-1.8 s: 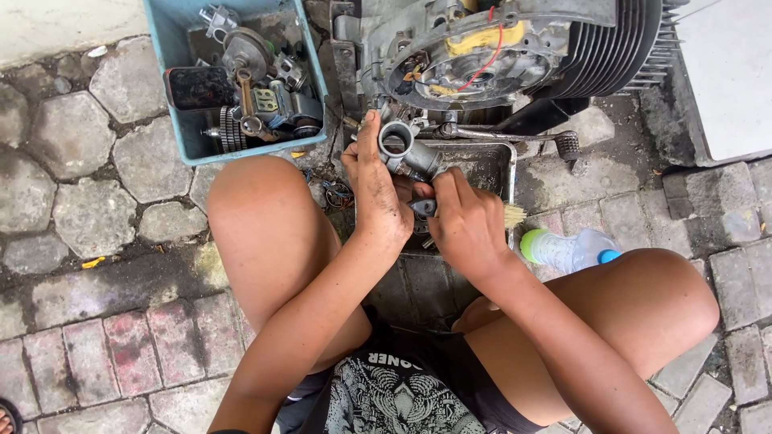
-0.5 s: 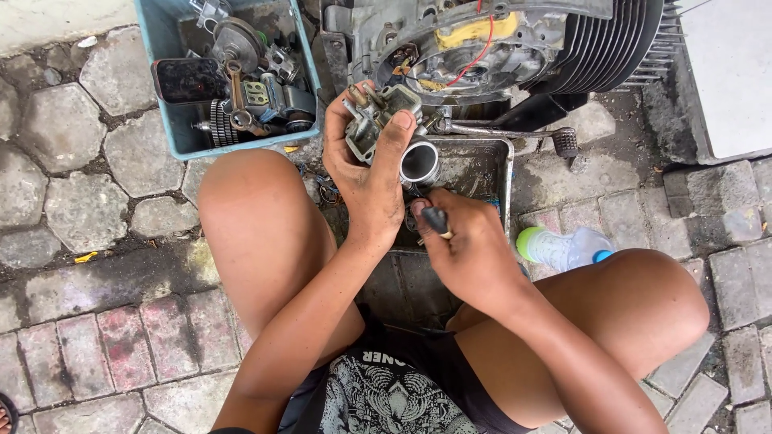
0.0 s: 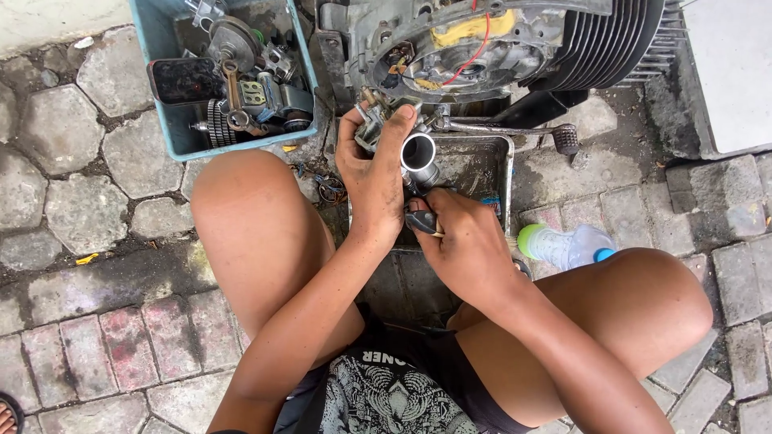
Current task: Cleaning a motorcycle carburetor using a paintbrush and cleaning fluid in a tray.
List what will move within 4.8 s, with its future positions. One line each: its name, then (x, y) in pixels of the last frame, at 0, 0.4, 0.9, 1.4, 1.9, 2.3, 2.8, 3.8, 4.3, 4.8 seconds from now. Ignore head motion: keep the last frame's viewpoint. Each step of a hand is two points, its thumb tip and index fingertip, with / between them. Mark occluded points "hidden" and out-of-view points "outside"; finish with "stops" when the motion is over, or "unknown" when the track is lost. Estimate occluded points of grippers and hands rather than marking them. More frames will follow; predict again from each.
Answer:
silver carburetor with black hose: (401, 137) (402, 140) (408, 149) (405, 163) (387, 143) (369, 131) (386, 111) (416, 151) (425, 183) (437, 161)
wooden paintbrush with black tip: (426, 222) (502, 208) (539, 218) (507, 238) (492, 255) (461, 230) (429, 236) (497, 210) (489, 232) (495, 229)
left hand: (407, 116)/(380, 104) (377, 100)/(392, 109) (393, 106)/(401, 98) (398, 122)/(408, 126) (361, 107)/(377, 116) (324, 103)/(350, 110) (365, 102)/(341, 115) (360, 156)/(380, 79) (348, 143)/(405, 102) (364, 140)/(414, 104)
right hand: (421, 204)/(428, 222) (471, 181)/(462, 183) (525, 209)/(507, 204) (488, 225)/(470, 230) (493, 245)/(479, 239) (458, 231)/(447, 213) (418, 243)/(409, 222) (489, 216)/(485, 197) (476, 238)/(472, 222) (484, 221)/(478, 202)

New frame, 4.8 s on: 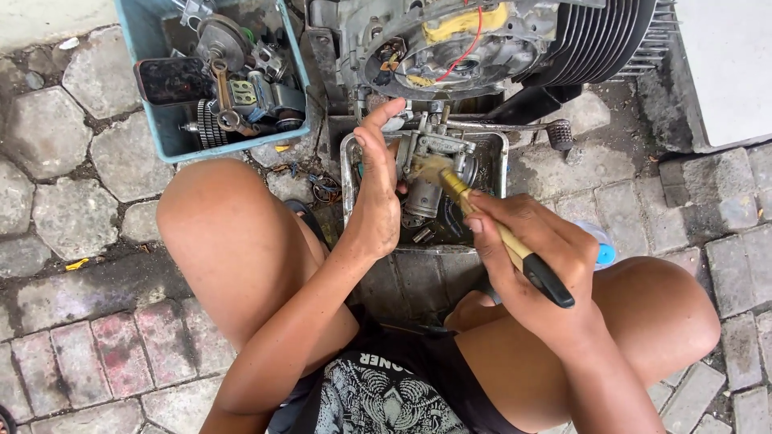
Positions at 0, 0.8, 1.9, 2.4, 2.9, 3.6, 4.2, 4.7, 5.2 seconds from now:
silver carburetor with black hose: (432, 159) (427, 140) (436, 132) (430, 141) (408, 136) (407, 175) (390, 178) (406, 229) (432, 245)
wooden paintbrush with black tip: (492, 228) (499, 214) (504, 229) (506, 219) (531, 219) (555, 231) (553, 242) (567, 253) (599, 248)
left hand: (356, 139)/(407, 101) (353, 164)/(378, 102) (367, 199)/(379, 121) (375, 209)/(379, 130) (295, 143)/(359, 100) (384, 133)/(363, 137) (359, 143)/(359, 133) (406, 185)/(406, 162) (425, 192)/(437, 179)
right hand: (480, 220)/(474, 200) (489, 215)/(478, 207) (501, 232)/(484, 211) (489, 229)/(486, 219) (530, 231)/(517, 219) (541, 230)/(528, 221) (578, 230)/(563, 237) (575, 235)/(561, 247) (619, 252)/(601, 244)

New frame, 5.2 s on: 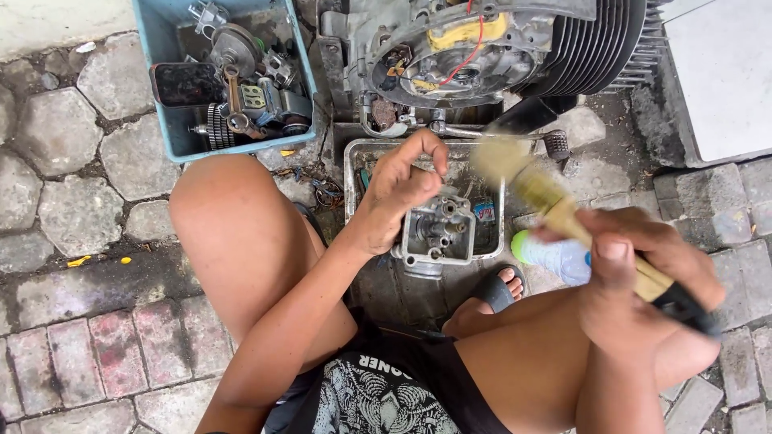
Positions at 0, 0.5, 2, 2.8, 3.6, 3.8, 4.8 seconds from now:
silver carburetor with black hose: (434, 234) (440, 264) (446, 197) (476, 237) (433, 214) (445, 211) (400, 176)
wooden paintbrush with black tip: (591, 236) (613, 230) (603, 244) (502, 258) (477, 245) (498, 231) (497, 274)
left hand: (429, 181)/(440, 173) (438, 187)/(481, 208) (421, 187)/(435, 166) (481, 273)/(496, 219) (419, 164)/(446, 180) (430, 171)/(452, 180) (409, 156)/(398, 146)
right hand: (609, 239)/(594, 233) (619, 202)/(598, 228) (583, 209)/(557, 226) (449, 267)/(475, 212) (425, 260)/(456, 195) (457, 255)/(483, 192) (488, 289)/(477, 269)

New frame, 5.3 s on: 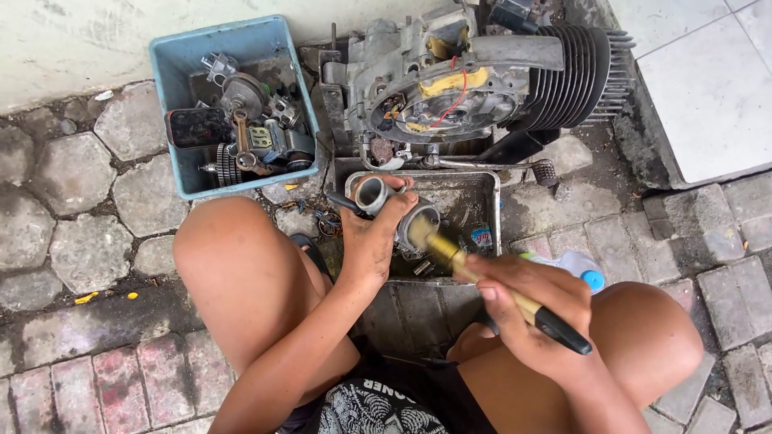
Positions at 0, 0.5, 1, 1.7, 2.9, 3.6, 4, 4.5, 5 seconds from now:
silver carburetor with black hose: (402, 213) (399, 219) (396, 222) (400, 229) (422, 210) (431, 227) (437, 265) (339, 215) (329, 202)
wooden paintbrush with black tip: (497, 288) (489, 296) (494, 303) (533, 301) (478, 230) (493, 241) (497, 279) (458, 228) (421, 203)
left hand: (409, 195)/(398, 190) (408, 201)/(400, 196) (405, 203)/(397, 199) (423, 214)/(401, 204) (446, 200)/(432, 191) (436, 227)/(422, 200) (442, 259)/(438, 252) (311, 185)/(328, 201) (303, 180)/(317, 195)
right hand: (488, 287)/(472, 278) (474, 295)/(457, 278) (483, 307)/(466, 288) (528, 276)/(506, 284) (435, 238)/(449, 200) (460, 237)/(457, 221) (458, 283)/(459, 269) (464, 217)/(468, 243) (439, 194)/(432, 196)

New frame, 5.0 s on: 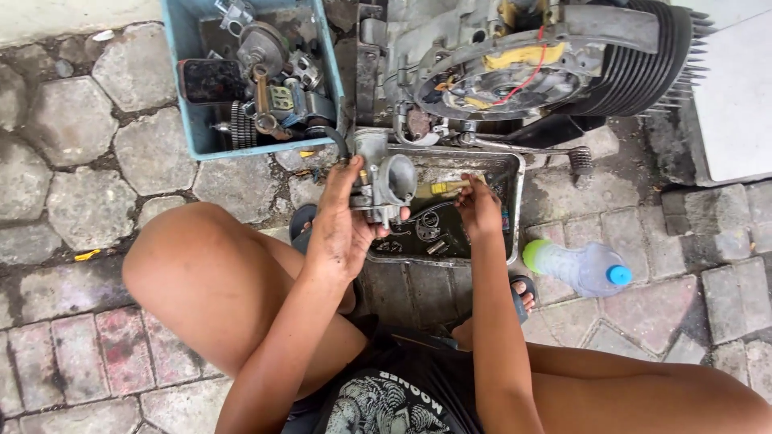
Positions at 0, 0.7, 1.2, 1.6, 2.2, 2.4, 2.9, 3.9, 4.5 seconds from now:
silver carburetor with black hose: (380, 181) (339, 169) (347, 177) (343, 172) (365, 196) (331, 201) (286, 189) (292, 223) (268, 211)
wooden paintbrush with black tip: (454, 184) (444, 168) (443, 164) (443, 164) (443, 164) (443, 164) (443, 164) hidden hidden
gray round metal crankshaft: (262, 49) (262, 49) (262, 49) (262, 49) (262, 49) (262, 49) (262, 49) (264, 46) outside
left hand: (358, 156)/(365, 172) (308, 161)/(316, 175) (322, 166)/(328, 182) (300, 169)/(333, 172) (363, 196)/(350, 182) (338, 195)/(321, 187) (278, 176)/(253, 192) (272, 209)/(260, 213) (255, 205)/(255, 192)
right hand: (470, 176)/(461, 177) (459, 149)/(461, 154) (465, 171)/(463, 171) (406, 180)/(398, 188) (373, 183)/(376, 168) (353, 193)/(336, 170) (272, 35)/(281, 27) (259, 50)/(280, 39) outside

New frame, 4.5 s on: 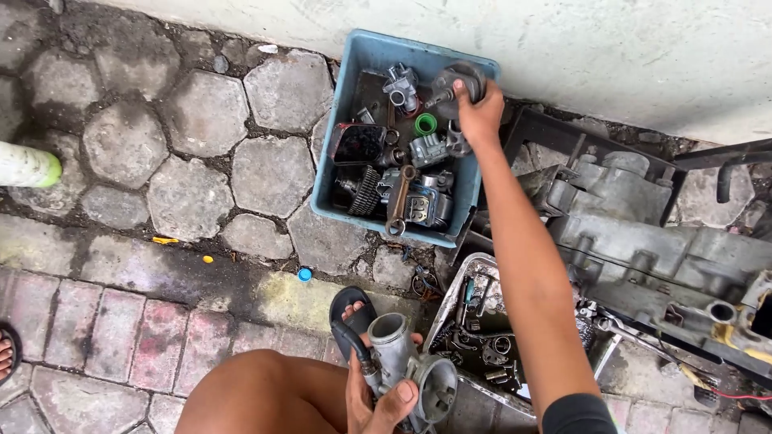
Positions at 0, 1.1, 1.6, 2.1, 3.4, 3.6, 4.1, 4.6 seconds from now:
silver carburetor with black hose: (408, 371) (397, 364) (404, 347) (451, 373) outside outside outside outside
gray round metal crankshaft: (458, 87) (740, 404) stops
green plastic cap: (426, 124) (428, 120) (421, 116) (493, 235) outside outside outside outside
left hand: (409, 380)/(388, 322) (360, 368)/(407, 341) (403, 355)/(397, 316) (432, 375)/(451, 344) outside outside outside outside
right hand: (455, 79)/(467, 84) (419, 144)/(421, 135) (421, 100)/(414, 111) (517, 232)/(489, 210) outside outside outside outside

